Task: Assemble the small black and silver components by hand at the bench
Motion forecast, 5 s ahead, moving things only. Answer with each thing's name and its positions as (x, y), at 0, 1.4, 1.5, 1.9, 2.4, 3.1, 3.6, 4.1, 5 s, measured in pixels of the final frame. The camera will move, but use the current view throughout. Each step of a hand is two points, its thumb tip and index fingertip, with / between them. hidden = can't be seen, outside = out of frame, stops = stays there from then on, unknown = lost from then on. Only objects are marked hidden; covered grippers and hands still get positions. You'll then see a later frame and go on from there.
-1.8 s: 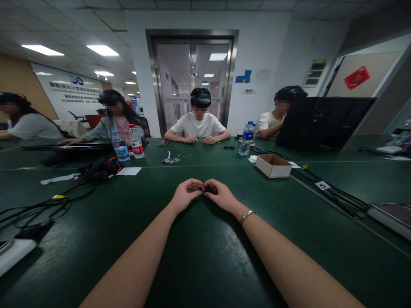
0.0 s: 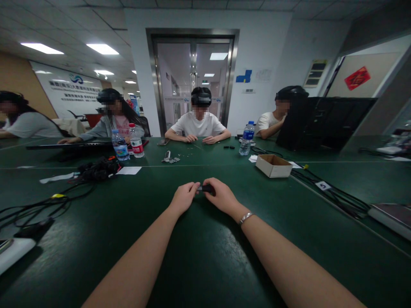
left hand: (199, 183)/(197, 195) (202, 192)/(203, 181) (202, 192)/(201, 180) (201, 187)/(200, 189) (201, 189)/(201, 186) (200, 187)/(200, 189) (198, 184)/(199, 186) (198, 184)/(197, 193) (199, 186)/(202, 188)

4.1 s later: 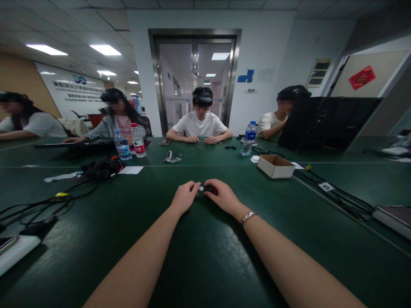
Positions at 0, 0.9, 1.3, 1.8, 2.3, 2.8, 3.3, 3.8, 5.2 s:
black component with silver tip: (208, 188) (210, 187) (209, 187) (205, 195) (298, 197) (344, 214) (349, 216) (355, 219) (355, 219)
black component with silver tip: (39, 227) (39, 227) (39, 227) (39, 227) (39, 227) (100, 211) (149, 198) (188, 188) (208, 186)
left hand: (199, 184)/(198, 193) (200, 186)/(203, 188) (200, 187)/(203, 186) (202, 188)/(201, 201) (84, 205)/(82, 207) (103, 202)/(108, 200) (169, 194)/(172, 188) (191, 188)/(193, 185) (203, 183)/(200, 179)
right hand: (207, 193)/(204, 187) (207, 190)/(205, 187) (207, 190)/(206, 186) (206, 199)/(202, 195) (291, 194)/(291, 199) (324, 205)/(326, 208) (334, 201)/(338, 208) (226, 198)/(224, 195) (208, 190)/(207, 185)

